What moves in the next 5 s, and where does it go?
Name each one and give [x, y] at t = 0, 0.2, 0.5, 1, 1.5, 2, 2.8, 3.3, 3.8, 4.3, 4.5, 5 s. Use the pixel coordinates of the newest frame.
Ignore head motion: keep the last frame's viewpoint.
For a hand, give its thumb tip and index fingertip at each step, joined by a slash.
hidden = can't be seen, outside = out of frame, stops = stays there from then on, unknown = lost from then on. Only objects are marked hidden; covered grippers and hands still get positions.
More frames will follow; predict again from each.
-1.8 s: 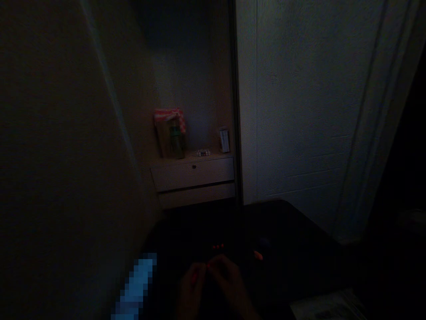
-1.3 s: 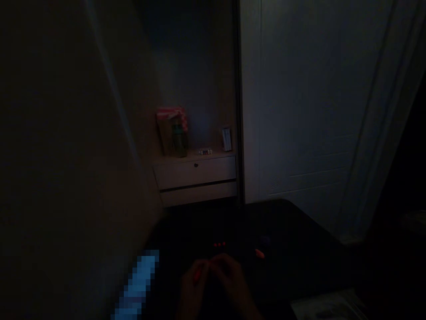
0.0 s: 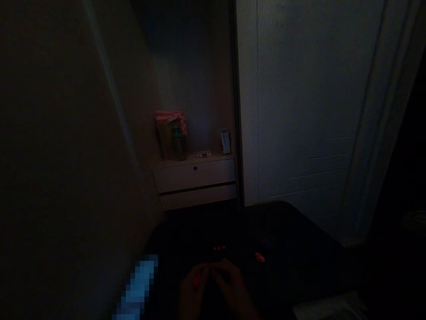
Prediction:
left hand: [210, 267]/[210, 266] [208, 268]/[209, 267] [209, 268]/[206, 268] [210, 269]/[208, 270] [207, 267]/[210, 275] [208, 268]/[210, 281] [210, 270]/[211, 266] [210, 270]/[210, 265] [207, 268]/[207, 279] [208, 268]/[208, 281] [207, 267]/[209, 277] [210, 269]/[210, 271]

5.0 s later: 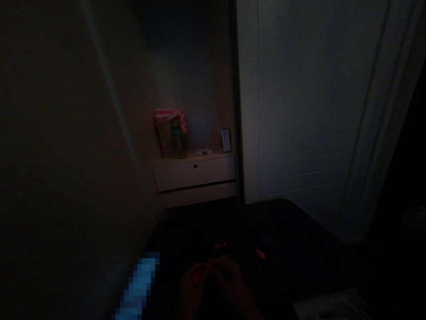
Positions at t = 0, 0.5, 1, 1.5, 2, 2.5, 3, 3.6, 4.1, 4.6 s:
left hand: [211, 265]/[211, 267] [210, 266]/[211, 267] [209, 265]/[211, 272] [208, 265]/[211, 270] [209, 266]/[212, 271] [208, 266]/[211, 275] [208, 267]/[208, 278] [207, 264]/[208, 283] [205, 264]/[207, 281] [206, 265]/[208, 279]
right hand: [211, 267]/[208, 263] [211, 266]/[208, 264] [211, 266]/[210, 266] [210, 266]/[210, 268] [212, 264]/[211, 268] [211, 265]/[209, 266] [210, 266]/[210, 271] [208, 268]/[209, 271] [212, 262]/[211, 276] [211, 264]/[210, 269]

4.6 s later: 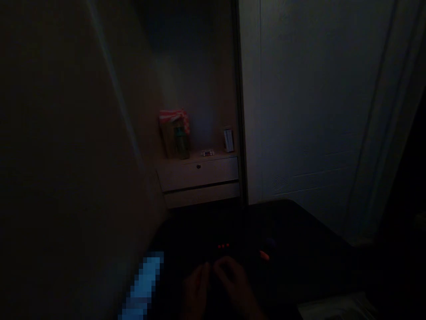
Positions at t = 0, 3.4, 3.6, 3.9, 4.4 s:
right hand: [214, 264]/[213, 269] [214, 266]/[214, 265] [214, 265]/[214, 263] [222, 257]/[218, 263] [220, 259]/[217, 267]

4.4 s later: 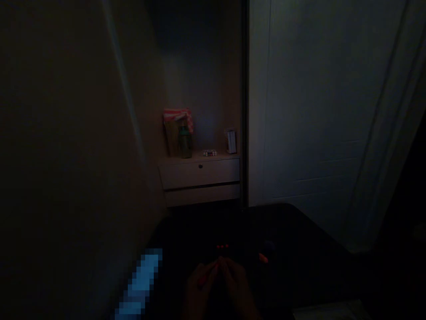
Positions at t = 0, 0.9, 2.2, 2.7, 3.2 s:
red clay lump: [202, 282] [199, 279] hidden [213, 277] [214, 275]
small red clay piece: [219, 260] [214, 261] hidden [230, 247] hidden
left hand: [218, 268]/[217, 263] [213, 264]/[214, 274] [214, 276]/[219, 264] [218, 278]/[222, 269] [219, 275]/[222, 269]
right hand: [220, 259]/[216, 267] [213, 268]/[208, 266] [237, 248]/[229, 246] [235, 244]/[228, 245] [234, 246]/[228, 244]

